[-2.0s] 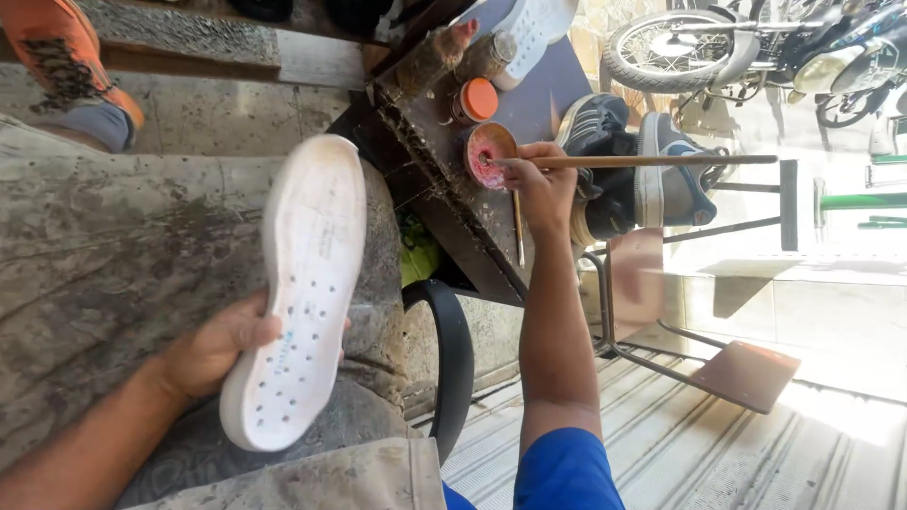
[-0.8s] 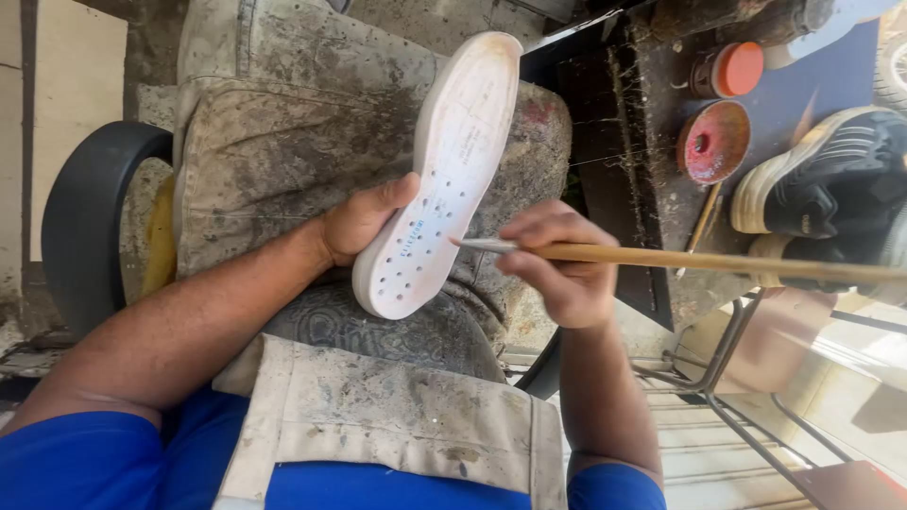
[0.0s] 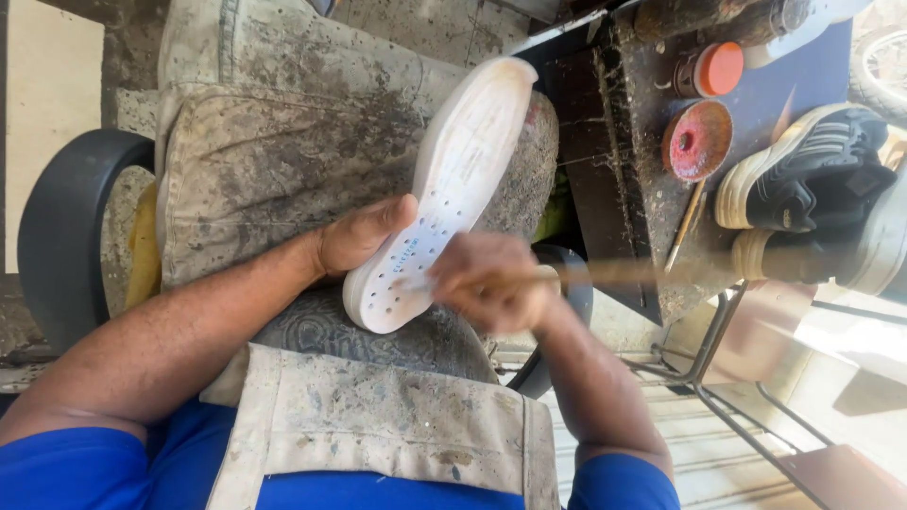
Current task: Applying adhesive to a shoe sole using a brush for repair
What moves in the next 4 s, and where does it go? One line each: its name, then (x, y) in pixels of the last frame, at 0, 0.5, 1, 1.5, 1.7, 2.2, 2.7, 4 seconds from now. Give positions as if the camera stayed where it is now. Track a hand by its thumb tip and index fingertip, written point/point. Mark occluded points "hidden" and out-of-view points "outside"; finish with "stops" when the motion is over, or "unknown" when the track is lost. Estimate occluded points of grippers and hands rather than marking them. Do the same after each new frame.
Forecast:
white perforated shoe sole: (442, 198) (454, 205) (447, 204) (444, 206) (443, 210) (452, 195) (452, 200) (443, 49)
long wooden-handled brush: (595, 272) (636, 390) (655, 241) (617, 215) (644, 305) (595, 214) (574, 268) (649, 154)
left hand: (413, 206)/(464, 224) (429, 222)/(480, 199) (443, 159)/(469, 213) (440, 166)/(467, 221) (440, 175)/(468, 222) (452, 173)/(476, 212) (444, 157)/(473, 222) (489, 201)/(525, 127)
right hand: (453, 281)/(453, 286) (484, 255)/(484, 267) (532, 176)/(538, 176) (491, 185)/(491, 196) (521, 168)/(513, 177) (485, 215)/(487, 218) (448, 254)/(449, 270) (541, 240)/(532, 182)

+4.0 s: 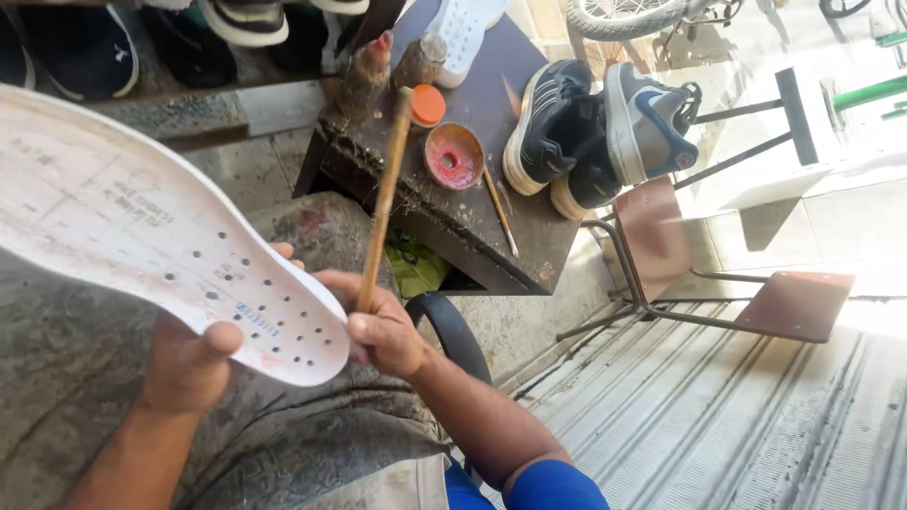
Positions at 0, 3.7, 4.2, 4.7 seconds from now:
white perforated shoe sole: (156, 238) (507, 60) stops
white perforated shoe sole: (465, 25) (157, 379) hidden hidden
long wooden-handled brush: (384, 205) (573, 208) (574, 138) (575, 111)
left hand: (233, 340)/(266, 250) (143, 288)/(181, 298) unknown
right hand: (345, 321)/(314, 281) (514, 215)/(467, 225) (477, 148)/(483, 136) (476, 135)/(481, 135)

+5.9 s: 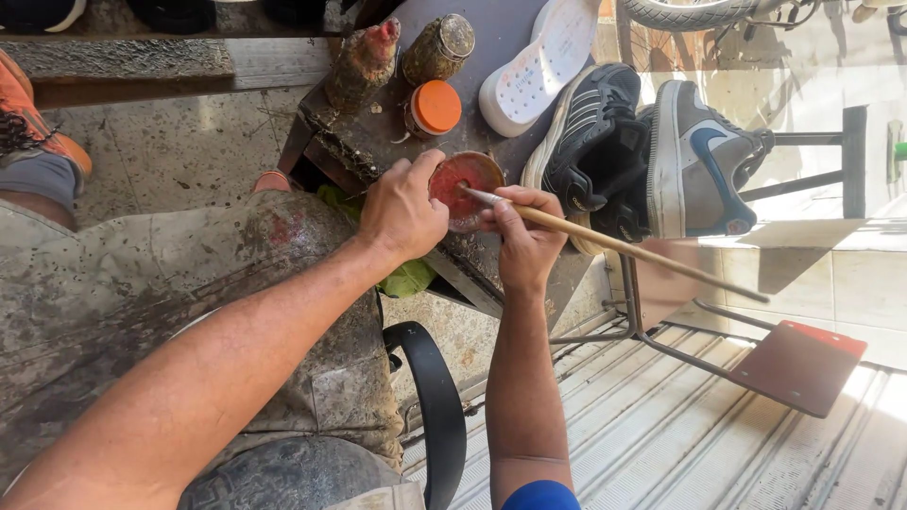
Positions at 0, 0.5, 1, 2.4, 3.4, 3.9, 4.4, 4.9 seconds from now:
white perforated shoe sole: (196, 323) (196, 323) (196, 323) (196, 323) outside outside outside outside
long wooden-handled brush: (612, 244) (600, 226) (622, 210) (649, 314) outside (428, 485) outside (468, 397)
left hand: (435, 202)/(441, 155) (436, 196)/(442, 147) (449, 229)/(456, 152) (409, 256)/(385, 131) (143, 504)/(169, 408) (67, 455)/(173, 340) (65, 458)/(163, 321) (16, 487)/(141, 338)
right hand: (500, 199)/(511, 198) (480, 199)/(496, 198) (498, 185)/(506, 189) (609, 259)/(609, 251) (229, 435)/(257, 434) (290, 363)/(295, 385) (229, 410)/(230, 426) (248, 403)/(277, 391)

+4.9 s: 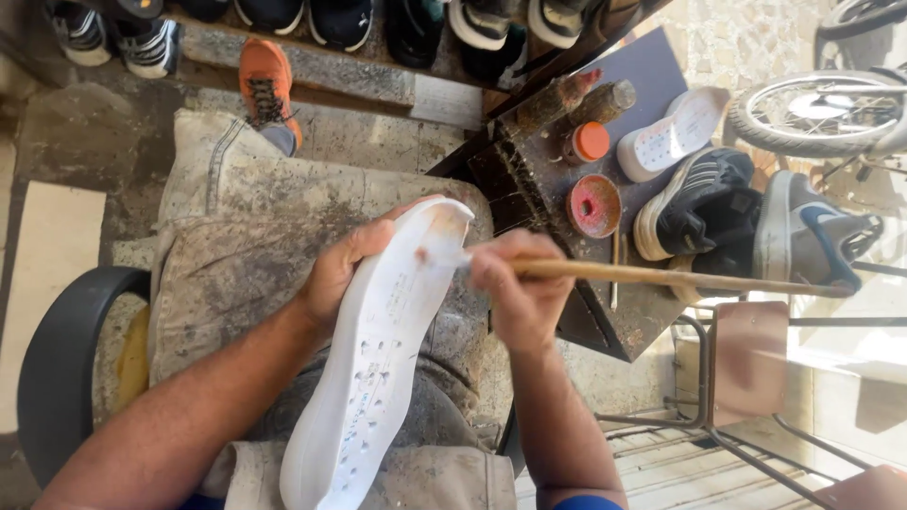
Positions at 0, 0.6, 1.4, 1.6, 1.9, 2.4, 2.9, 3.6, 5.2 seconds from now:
white perforated shoe sole: (376, 354) (381, 353) (384, 360) (384, 361) (379, 363) (374, 355) (373, 357) (371, 356) (511, 212)
long wooden-handled brush: (638, 275) (579, 357) (675, 295) (645, 241) (642, 257) (630, 348) (618, 308) (593, 253) (629, 244)
left hand: (390, 231)/(445, 189) (394, 219)/(444, 196) (394, 231)/(437, 198) (396, 226)/(441, 195) (397, 223)/(454, 208) (390, 231)/(442, 233) (383, 231)/(424, 200) (370, 248)/(418, 220) (363, 258)/(356, 220)
right hand: (482, 252)/(500, 250) (481, 238)/(488, 246) (482, 237)/(486, 245) (477, 244)/(491, 247) (481, 237)/(495, 247) (468, 228)/(480, 238) (487, 240)/(503, 254) (446, 271)/(467, 271) (622, 246)/(654, 252)

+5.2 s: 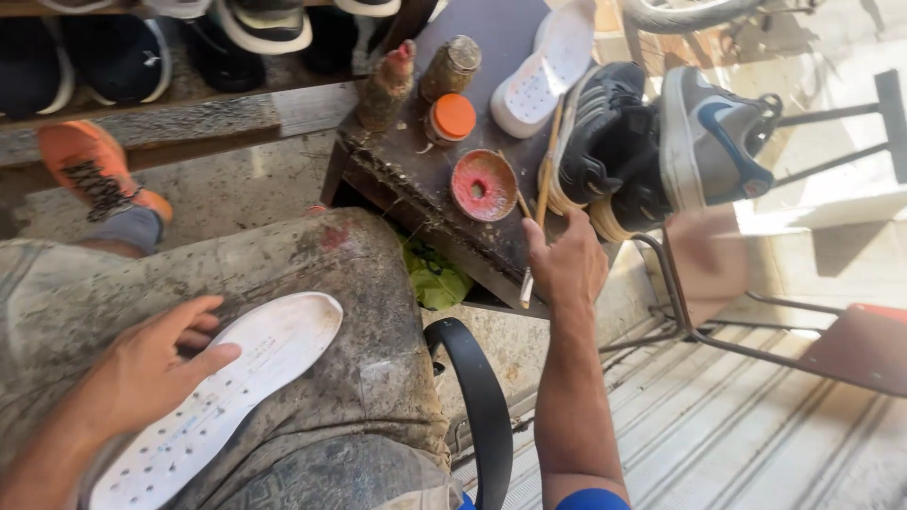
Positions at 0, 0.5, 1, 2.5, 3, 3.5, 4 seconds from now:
long wooden-handled brush: (543, 205) (460, 183) stops
glue-crusted bottle with red nozzle: (387, 85) (387, 85) (408, 94) (529, 201) (489, 150) (484, 147) (485, 144)
round pink-stained glue pot: (485, 186) (485, 186) (485, 186) (483, 189) (438, 151) stops
right hand: (526, 221)/(564, 213) (367, 106)/(426, 62) (378, 108)/(421, 102) (518, 217)/(537, 183) (506, 162)/(487, 130) (507, 159)/(484, 131) (501, 148)/(484, 131)

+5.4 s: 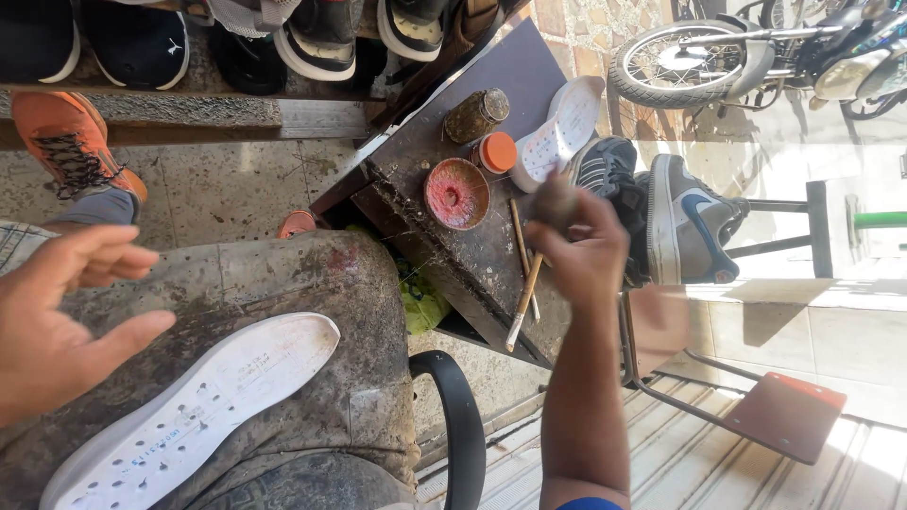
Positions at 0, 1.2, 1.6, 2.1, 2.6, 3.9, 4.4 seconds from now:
white perforated shoe sole: (198, 414) (203, 413) (185, 432) (147, 450) outside (197, 472) (180, 492)
long wooden-handled brush: (536, 272) (536, 272) (536, 272) (536, 272) (633, 361) (578, 309) (608, 339)
glue-crusted bottle with red nozzle: (557, 205) (571, 129) (444, 137) (446, 147) stops
left hand: (165, 323)/(130, 231) (238, 389)/(239, 322) (222, 375)/(240, 339) (100, 406)/(155, 340) outside/(253, 497) (124, 488)/(223, 355) (112, 486)/(220, 353)
right hand: (529, 229)/(556, 190) (547, 135)/(575, 122) (422, 151)/(467, 148) (527, 288)/(546, 280) (551, 314)/(561, 299) (520, 214)/(523, 232) (547, 216)/(548, 240)

